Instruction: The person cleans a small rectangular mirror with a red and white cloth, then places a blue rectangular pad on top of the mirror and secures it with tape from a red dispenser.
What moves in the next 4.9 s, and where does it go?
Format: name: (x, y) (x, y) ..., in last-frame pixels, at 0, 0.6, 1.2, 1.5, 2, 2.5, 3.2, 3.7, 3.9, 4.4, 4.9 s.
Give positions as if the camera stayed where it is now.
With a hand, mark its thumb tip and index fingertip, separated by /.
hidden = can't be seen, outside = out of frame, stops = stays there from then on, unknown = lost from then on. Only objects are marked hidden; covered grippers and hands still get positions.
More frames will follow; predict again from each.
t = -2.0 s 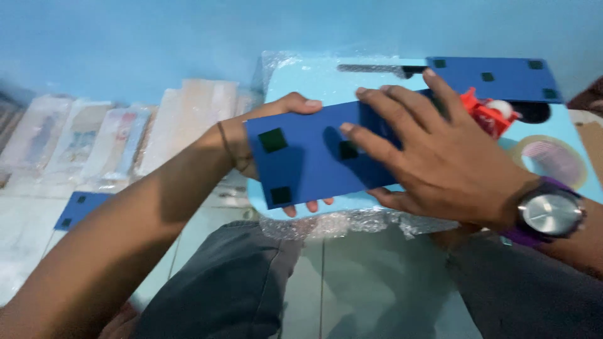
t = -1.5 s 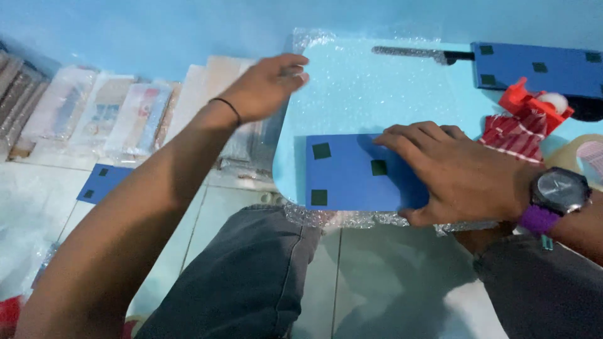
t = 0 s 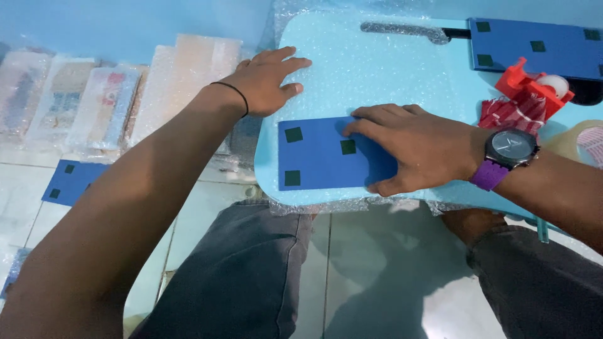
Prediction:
left hand: (294, 86)/(304, 62) (315, 231)/(326, 179) (265, 135)/(276, 111) (269, 136)/(281, 109) (267, 137)/(279, 109) (268, 140)/(278, 108) (266, 140)/(278, 108) (266, 140)/(278, 108) (266, 139)/(277, 108) (297, 240)/(315, 182) (272, 126)/(281, 96)
right hand: (376, 190)/(349, 129) (428, 217)/(413, 167) (401, 198)/(382, 126) (415, 193)/(384, 128) (418, 191)/(385, 130) (416, 193)/(380, 125) (412, 194)/(380, 111) (413, 195)/(381, 115) (414, 194)/(379, 121) (422, 229)/(404, 184) (344, 178)/(328, 124)

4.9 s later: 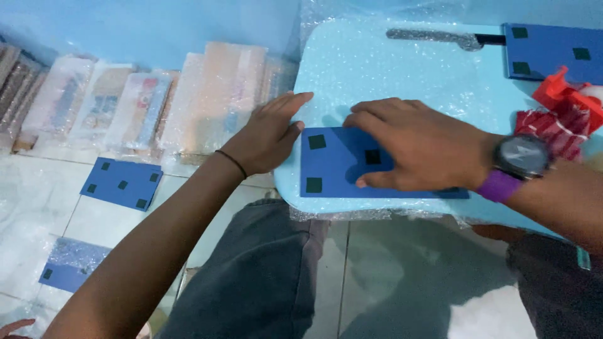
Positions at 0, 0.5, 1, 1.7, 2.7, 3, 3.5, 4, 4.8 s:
blue rectangular pad with black squares: (377, 161) (369, 157) (372, 158) (376, 161) (380, 162) (380, 162) (382, 161) (383, 160) (400, 156)
clear bubble wrap sheet: (391, 104) (385, 101) (387, 101) (387, 99) (388, 98) (389, 95) (390, 96) (392, 96) (408, 88)
left hand: (297, 127)/(307, 97) (294, 122)/(308, 93) (296, 125)/(310, 103) (293, 129)/(303, 134) (334, 201)/(337, 197) (337, 194)/(339, 180) (338, 189)/(342, 172) (366, 210)/(390, 196) (363, 236)/(396, 183)
right hand: (368, 181)/(354, 126) (359, 196)/(333, 131) (359, 202)/(330, 126) (361, 203)/(334, 123) (474, 213)/(468, 206) (462, 204)/(455, 181) (419, 201)/(418, 189) (411, 195)/(420, 187) outside

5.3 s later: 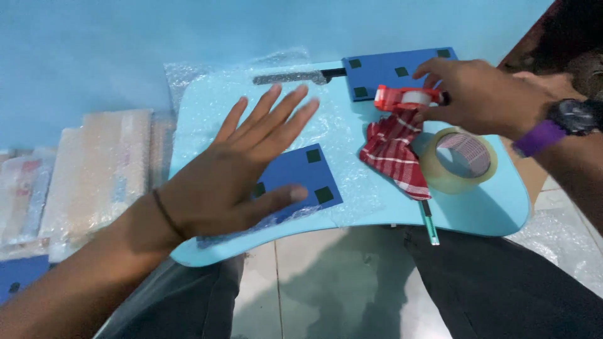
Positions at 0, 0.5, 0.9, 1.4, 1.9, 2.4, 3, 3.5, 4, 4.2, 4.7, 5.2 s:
red tape dispenser: (409, 99) (398, 130) (339, 221) (281, 157) (262, 149) (255, 145) (260, 152) (264, 146) (248, 77) (338, 136) (398, 188) (399, 176)
piece of clear tape: hidden hidden hidden hidden hidden (295, 195) hidden hidden hidden (474, 49) (472, 65) (446, 78)
left hand: (303, 196)/(314, 111) (269, 149)/(273, 80) (327, 219)/(352, 149) (263, 132)/(282, 96) (249, 130)/(253, 83) (225, 110)/(240, 84) (231, 114)/(246, 96) (232, 111)/(250, 97) (171, 8)/(255, 35) (360, 156)/(332, 100) (412, 232)/(396, 159) (396, 210)/(387, 147)
right hand: (428, 116)/(424, 75) (446, 131)/(416, 69) (387, 204)/(340, 133) (322, 180)/(316, 194) (304, 181)/(316, 220) (300, 207)/(311, 234) (293, 199)/(313, 222) (292, 201)/(309, 220) (350, 183)/(358, 197) (475, 90)/(449, 94) (459, 121)/(452, 104) (439, 132)/(425, 112)

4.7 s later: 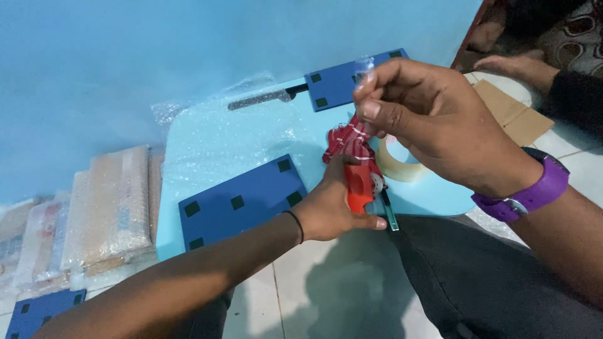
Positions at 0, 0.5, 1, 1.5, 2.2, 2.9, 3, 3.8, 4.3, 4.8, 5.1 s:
blue rectangular pad with black squares: (240, 204) (240, 204) (240, 204) (240, 204) (240, 204) (228, 215) (225, 218) (221, 228) (222, 219) stops
red tape dispenser: (360, 185) (362, 174) (342, 190) stops
clear bubble wrap sheet: (231, 141) (231, 141) (231, 141) (231, 141) (231, 141) (216, 164) (217, 165) (208, 170) (212, 168) stops
piece of clear tape: (364, 72) (351, 85) (312, 148) (255, 170) (197, 163) hidden hidden hidden hidden hidden hidden
left hand: (379, 223)/(358, 158) (366, 206)/(351, 148) (285, 150)/(302, 136) (243, 178)/(238, 184) (155, 176)/(161, 165) (192, 265)/(193, 261) (191, 259)/(193, 259) (186, 251)/(181, 242) (187, 252)/(175, 240) (198, 247)/(184, 231) (198, 237)/(185, 224)
right hand: (367, 118)/(358, 105) (356, 130)/(344, 115) (328, 168)/(315, 165) (289, 197)/(281, 192) (229, 166)/(231, 169) (225, 215)/(238, 218) (215, 231)/(224, 229) (192, 243)/(190, 247) (202, 239)/(206, 235) (198, 230)/(203, 222) (203, 227)/(206, 222)

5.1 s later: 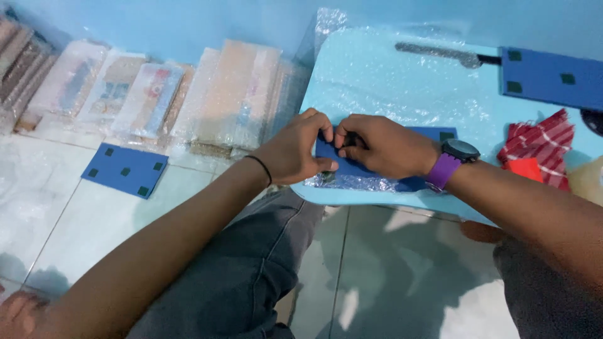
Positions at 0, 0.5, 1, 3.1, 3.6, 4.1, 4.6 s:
blue rectangular pad with black squares: (384, 159) (387, 160) (398, 162) stops
red tape dispenser: (525, 174) (525, 174) (525, 174) (535, 203) (515, 190) (509, 191) (526, 188)
clear bubble wrap sheet: (394, 94) (401, 99) (409, 99) (401, 91) stops
left hand: (335, 160)/(329, 141) (345, 151)/(348, 139) (396, 193)/(389, 185) (509, 217)/(552, 166) (497, 211)/(519, 166) (479, 208)/(491, 169) (488, 219)/(498, 166)
right hand: (344, 153)/(347, 150) (518, 166)/(519, 152) (422, 195)/(418, 181) unknown

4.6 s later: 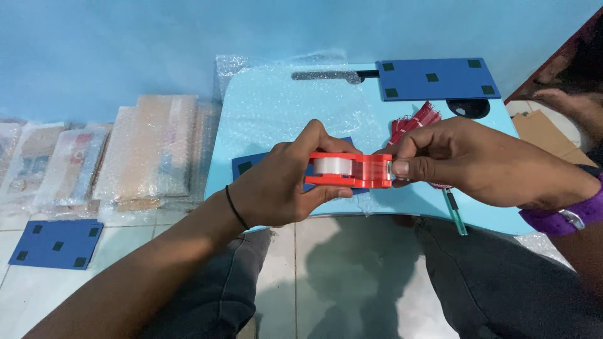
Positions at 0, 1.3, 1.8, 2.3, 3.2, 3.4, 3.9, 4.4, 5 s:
red tape dispenser: (349, 170) (452, 196) (439, 200) stops
piece of clear tape: hidden (503, 122) (432, 138) (390, 130) hidden hidden hidden hidden hidden
left hand: (346, 201)/(335, 159) (421, 196)/(460, 181) (426, 141)/(427, 143) (362, 145)/(362, 139) (293, 202)/(290, 176) (290, 202)/(281, 171) (290, 197)/(282, 166) (289, 197)/(283, 160) (288, 197)/(282, 160)
right hand: (399, 170)/(403, 192) (508, 136)/(493, 89) (451, 150)/(437, 110) (425, 128)/(411, 106) (288, 179)/(300, 184) (293, 179)/(307, 186) (293, 179)/(310, 185) (295, 182)/(305, 184) (297, 186)/(301, 183)

